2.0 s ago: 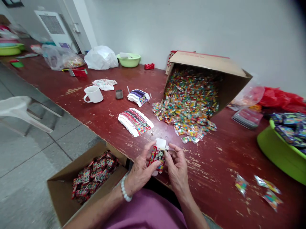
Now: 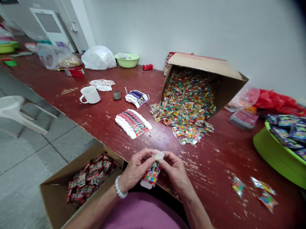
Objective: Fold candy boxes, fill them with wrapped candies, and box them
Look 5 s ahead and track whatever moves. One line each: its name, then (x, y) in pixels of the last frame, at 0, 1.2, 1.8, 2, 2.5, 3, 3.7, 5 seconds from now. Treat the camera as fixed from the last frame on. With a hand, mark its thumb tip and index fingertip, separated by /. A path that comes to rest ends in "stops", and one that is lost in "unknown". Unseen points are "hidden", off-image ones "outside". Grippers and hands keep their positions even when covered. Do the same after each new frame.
red printed candy box: (152, 172) (151, 173) (151, 154) (147, 157) (139, 163) (148, 166) (145, 167) (147, 172)
clear packet of colorful candies: hidden hidden hidden (173, 152) (174, 152) (157, 153) hidden hidden
left hand: (156, 159)/(156, 155) (153, 153)/(158, 171) (156, 149)/(151, 144) (149, 153)/(146, 144) (143, 170)/(142, 164) (153, 175)/(157, 167) (148, 156)/(154, 157) (146, 150)/(160, 158)
right hand: (159, 159)/(158, 156) (158, 161)/(156, 164) (177, 147)/(178, 139) (176, 154)/(173, 150) (172, 150)/(176, 150) (159, 154)/(161, 149) (156, 160)/(158, 152) (151, 160)/(151, 163)

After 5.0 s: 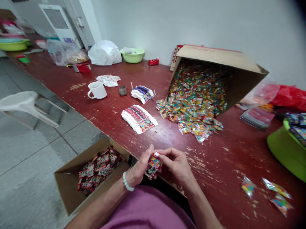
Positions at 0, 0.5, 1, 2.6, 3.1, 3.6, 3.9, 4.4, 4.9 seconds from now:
red printed candy box: (153, 166) (149, 164) (128, 160) hidden hidden hidden hidden hidden hidden
red printed candy box: hidden hidden hidden (158, 171) (156, 163) (164, 157) (162, 164) (160, 167) (158, 167)
left hand: (153, 145)/(166, 154) (154, 148)/(160, 151) (128, 147)/(132, 145) (161, 176)/(168, 180) (168, 169)/(168, 169) (163, 160)/(158, 143) (163, 159)/(164, 151) (165, 156)/(161, 148) (160, 146)/(170, 154)
right hand: (158, 155)/(158, 158) (149, 174)/(153, 151) (143, 173)/(151, 146) (166, 156)/(163, 149) (164, 160)/(158, 154) (172, 151)/(175, 143) (171, 154)/(169, 155) (169, 155)/(168, 158) (164, 157)/(165, 159)

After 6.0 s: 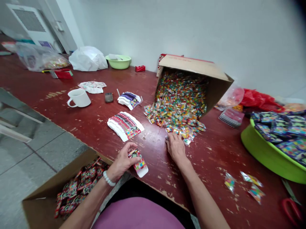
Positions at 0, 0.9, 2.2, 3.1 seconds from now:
red printed candy box: (138, 162) (138, 169) (142, 172) (143, 175)
left hand: (142, 159)/(138, 148) (143, 175)/(145, 166) (146, 157)/(150, 157) (142, 154)/(156, 159)
right hand: (168, 140)/(167, 135) (172, 147)/(176, 142) unknown

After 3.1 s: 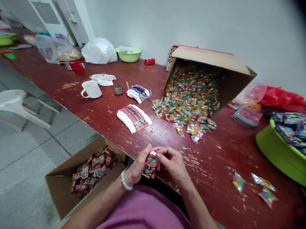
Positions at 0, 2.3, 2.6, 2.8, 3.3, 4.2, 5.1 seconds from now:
red printed candy box: hidden (143, 124) (145, 127) (154, 155) (156, 172) (162, 157) (158, 168)
left hand: (150, 144)/(164, 151) (141, 129)/(138, 122) (144, 132)/(140, 129) (153, 155)/(145, 150) (158, 187)/(164, 183) (161, 161)/(156, 143) (161, 155)/(161, 151)

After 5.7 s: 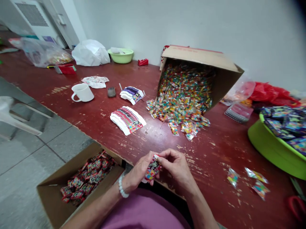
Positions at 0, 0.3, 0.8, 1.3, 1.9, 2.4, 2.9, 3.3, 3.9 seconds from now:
red printed candy box: (152, 169) (151, 169) (151, 169) (149, 168) (125, 191) (139, 165) (144, 164) (142, 164) (145, 165)
clear packet of colorful candies: (174, 128) (174, 128) (174, 128) (174, 128) (171, 134) (149, 159) hidden hidden hidden
left hand: (153, 153)/(163, 159) (153, 154)/(162, 161) (153, 153)/(164, 157) (152, 152)/(158, 151) (123, 197)/(131, 184) (143, 173)/(146, 166) (150, 168)/(152, 160) (144, 147)/(150, 153) (144, 147)/(152, 148)
right hand: (157, 157)/(159, 160) (157, 157)/(159, 161) (158, 158)/(157, 159) (157, 156)/(153, 156) (170, 136)/(173, 135) (154, 160)/(153, 152) (154, 156)/(151, 157) (154, 158)/(154, 154) (154, 156)/(151, 157)

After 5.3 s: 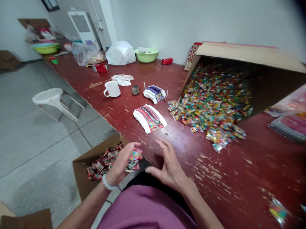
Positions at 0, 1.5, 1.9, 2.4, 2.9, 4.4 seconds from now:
red printed candy box: (156, 125) (172, 160) (171, 158) (175, 157) (174, 165) (173, 164)
left hand: (136, 146)/(141, 147) (175, 171)/(179, 167) (179, 163)/(177, 163) (174, 155)/(172, 142) (175, 154)/(173, 149) (178, 150)/(179, 149)
right hand: (151, 164)/(158, 140) (183, 144)/(180, 141) (177, 152)/(172, 154) (180, 151)/(180, 145) (181, 152)/(181, 149) (185, 151)/(182, 150)

